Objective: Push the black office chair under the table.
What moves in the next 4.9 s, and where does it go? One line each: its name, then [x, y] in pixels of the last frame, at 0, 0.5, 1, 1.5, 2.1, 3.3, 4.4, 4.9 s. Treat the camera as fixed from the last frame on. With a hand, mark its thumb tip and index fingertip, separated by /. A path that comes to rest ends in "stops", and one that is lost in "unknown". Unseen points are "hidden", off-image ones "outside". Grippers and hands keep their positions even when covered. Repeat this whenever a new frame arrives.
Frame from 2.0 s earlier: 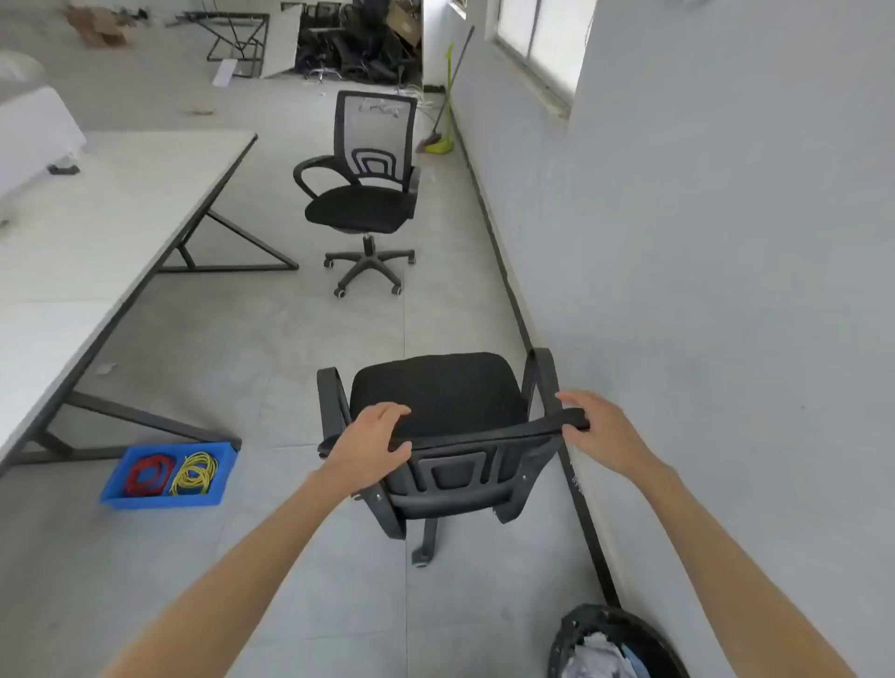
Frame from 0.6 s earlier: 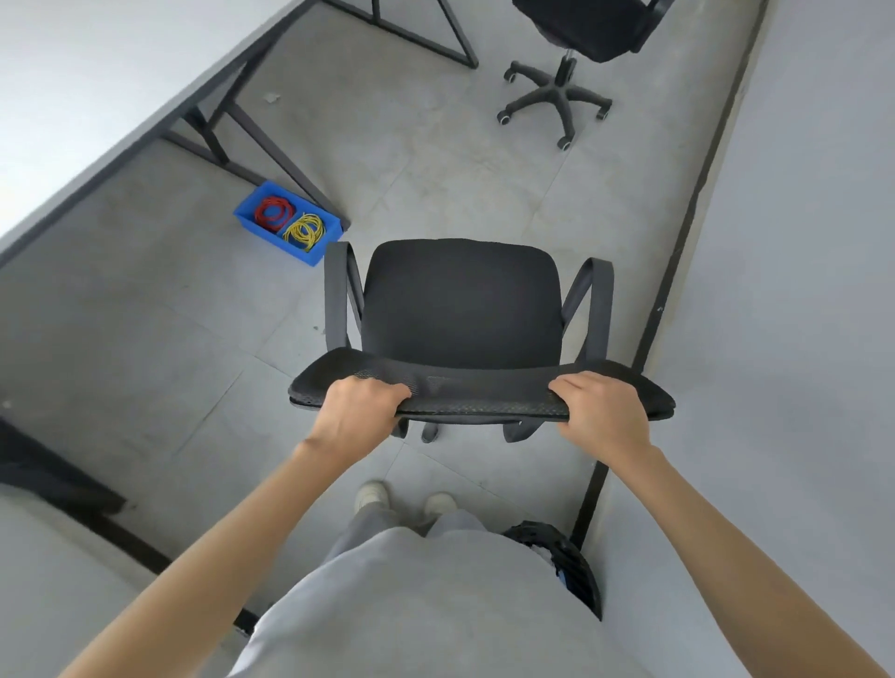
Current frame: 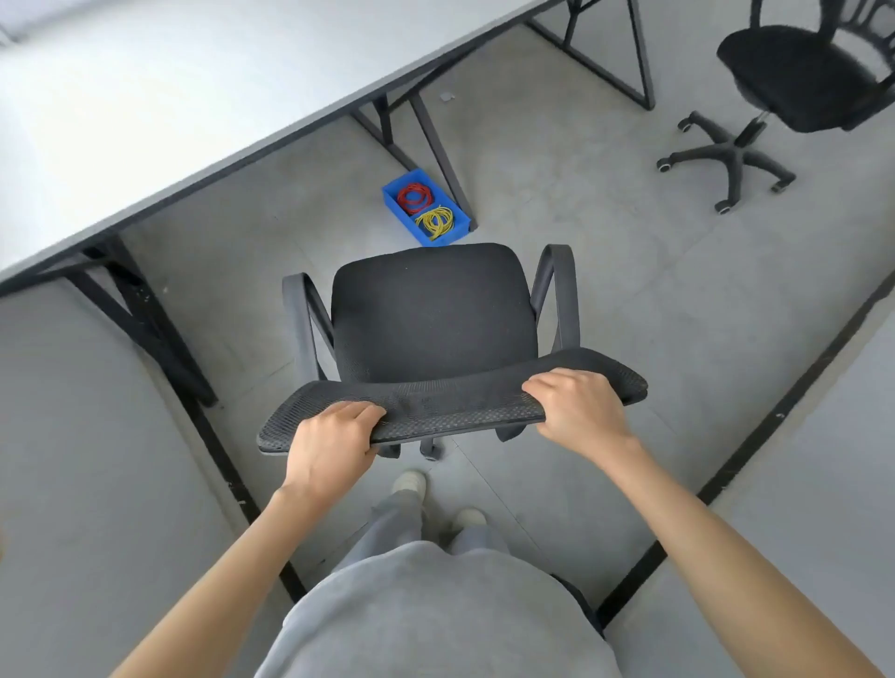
black mesh office chair with black base: [441, 356] [367, 330] [299, 303] [250, 301] [250, 309] hidden hidden hidden
left hand: [359, 447]/[372, 426] [307, 389]/[292, 373] [228, 322]/[202, 302] [142, 251]/[124, 244] [144, 243]/[132, 226] [649, 182]/[665, 186] outside outside
right hand: [553, 429]/[542, 412] [470, 308]/[453, 295] [353, 220]/[330, 204] [251, 165]/[232, 157] [248, 169]/[233, 163] [687, 310]/[690, 304] outside outside

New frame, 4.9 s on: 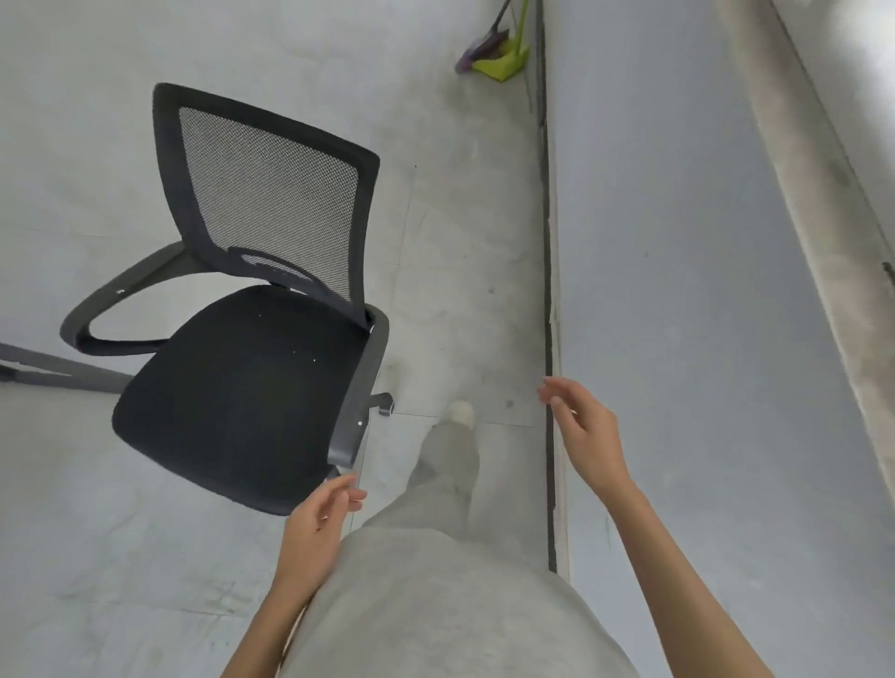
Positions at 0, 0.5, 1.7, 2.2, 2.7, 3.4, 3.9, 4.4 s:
black mesh office chair with black base: [252, 335] [252, 335] [281, 355] [281, 360] [305, 346] [344, 392] [331, 466] [289, 536]
left hand: [345, 492]/[363, 479] [456, 144]/[466, 138] [324, 152]/[313, 154] [342, 148]/[329, 133] [351, 123]/[339, 110] [376, 174]/[370, 165] [450, 307]/[441, 308] [416, 498]/[393, 502]
right hand: [556, 402]/[543, 384] [562, 223]/[550, 213] [235, 84]/[208, 92] [222, 124]/[223, 131] [218, 109]/[222, 123] [254, 156]/[258, 165] [348, 231]/[348, 239] [360, 343]/[349, 352]

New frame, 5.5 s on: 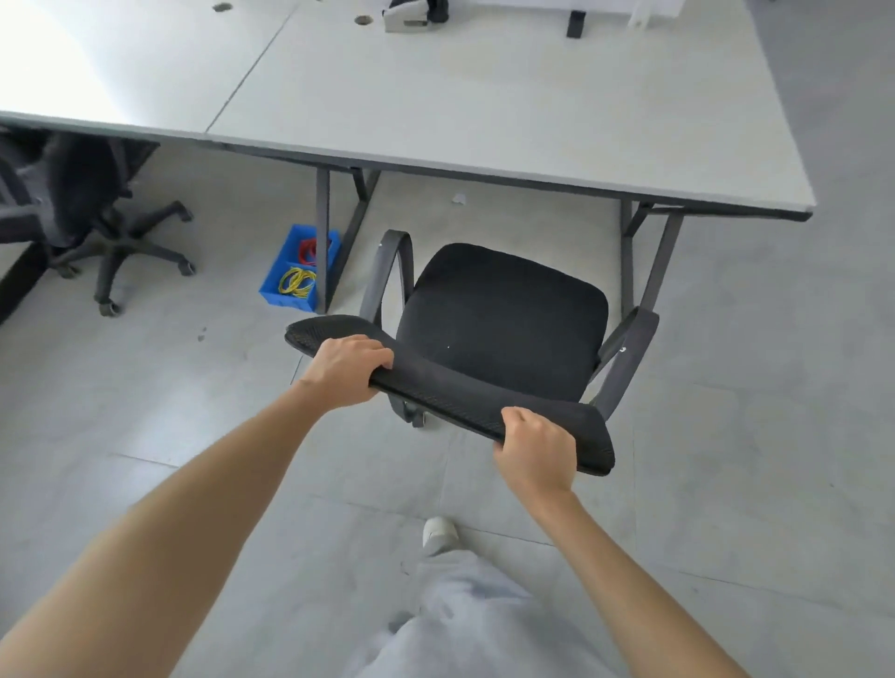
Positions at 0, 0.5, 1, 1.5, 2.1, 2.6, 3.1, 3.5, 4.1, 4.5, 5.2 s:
black mesh office chair with black base: [482, 356] [474, 213] [473, 184] [468, 173] [506, 280] stops
left hand: [381, 373]/[390, 364] [396, 213]/[406, 211] [409, 190]/[417, 184] [426, 182]/[440, 177] [470, 292]/[478, 299] [732, 358]/[745, 369] outside outside outside outside outside
right hand: [510, 461]/[515, 449] [483, 284]/[491, 272] [499, 252]/[503, 232] [511, 232]/[515, 215] [436, 426]/[460, 416] [737, 520]/[761, 507] outside outside outside outside outside

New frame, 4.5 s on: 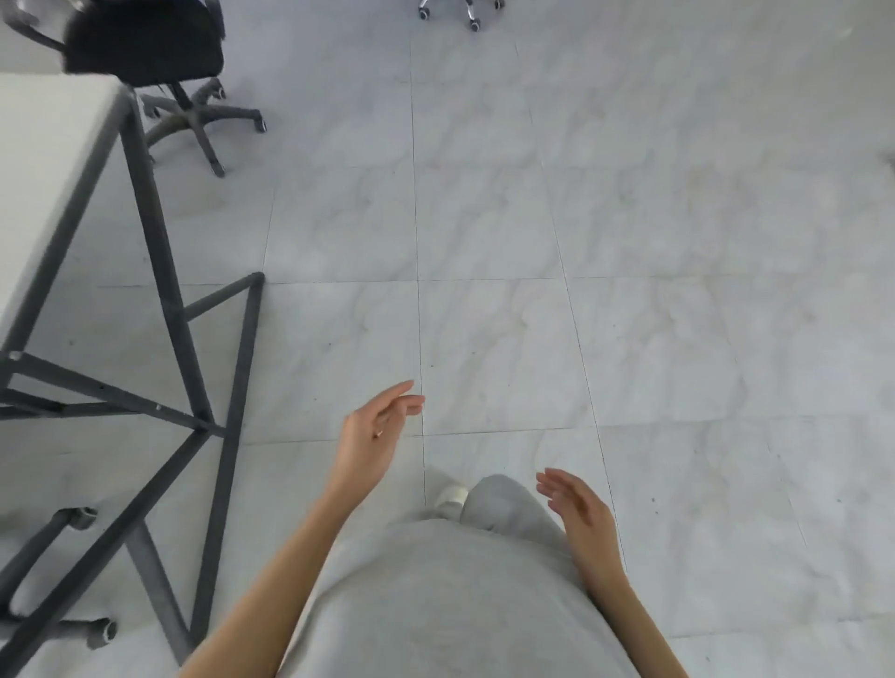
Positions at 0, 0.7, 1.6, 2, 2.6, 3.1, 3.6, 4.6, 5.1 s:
left hand: [400, 407]/[413, 387] [353, 147]/[361, 126] outside outside outside outside outside outside outside
right hand: [554, 495]/[541, 477] [471, 70]/[460, 62] outside outside outside outside outside outside outside

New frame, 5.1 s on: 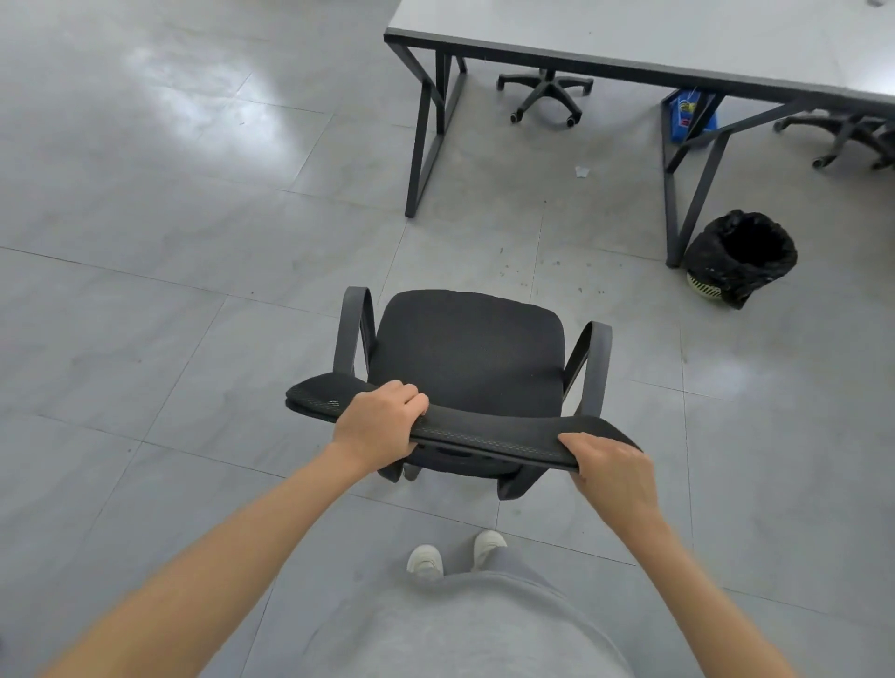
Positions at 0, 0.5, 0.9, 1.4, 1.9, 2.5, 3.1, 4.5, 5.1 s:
black mesh office chair with black base: [468, 391] [522, 377] [560, 343] [604, 279] [622, 208] [630, 168] [626, 165] hidden hidden
left hand: [399, 452]/[407, 426] [492, 394]/[490, 379] [543, 341]/[537, 329] [627, 251]/[627, 243] [647, 154]/[649, 146] [673, 76]/[671, 73] [680, 66]/[680, 61] outside outside
right hand: [585, 474]/[569, 450] [650, 447]/[635, 425] [727, 380]/[713, 360] [803, 243]/[777, 239] [798, 154]/[779, 148] [783, 77]/[772, 70] [779, 68]/[770, 63] outside outside

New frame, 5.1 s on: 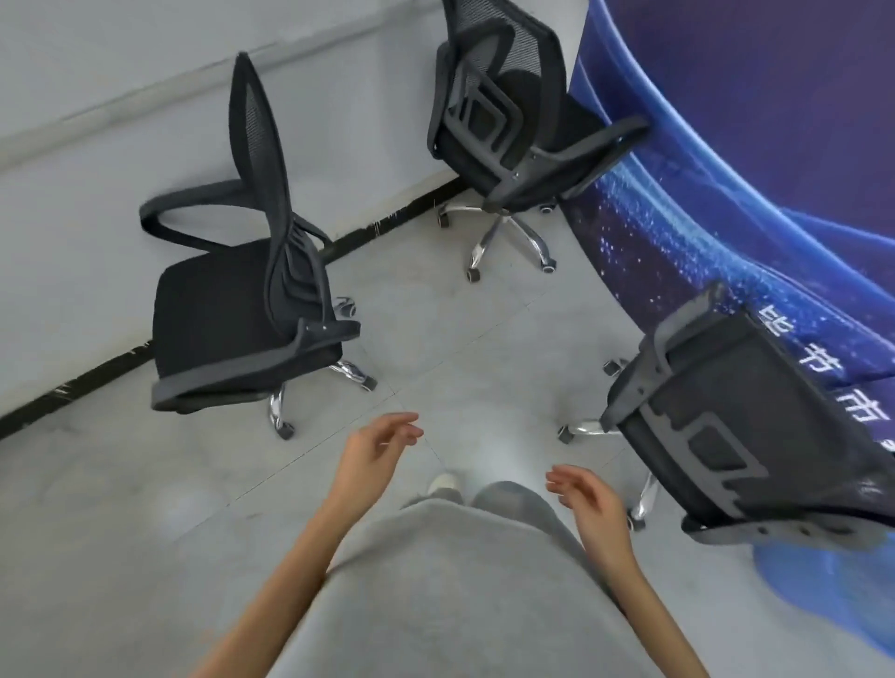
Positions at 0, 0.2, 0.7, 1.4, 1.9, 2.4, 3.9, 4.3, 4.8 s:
black mesh office chair with chrome base: [249, 301] [249, 301] [249, 301] [261, 296] [262, 306] [244, 340] outside outside outside
left hand: [399, 435]/[419, 424] [450, 290]/[466, 282] [404, 192]/[413, 173] [293, 173]/[275, 181] [316, 205]/[300, 191] [247, 188]/[251, 200] outside outside outside
right hand: [563, 486]/[550, 476] [570, 398]/[560, 388] [474, 136]/[462, 133] [298, 103]/[259, 92] [260, 130]/[263, 135] [196, 146]/[196, 159] outside outside outside

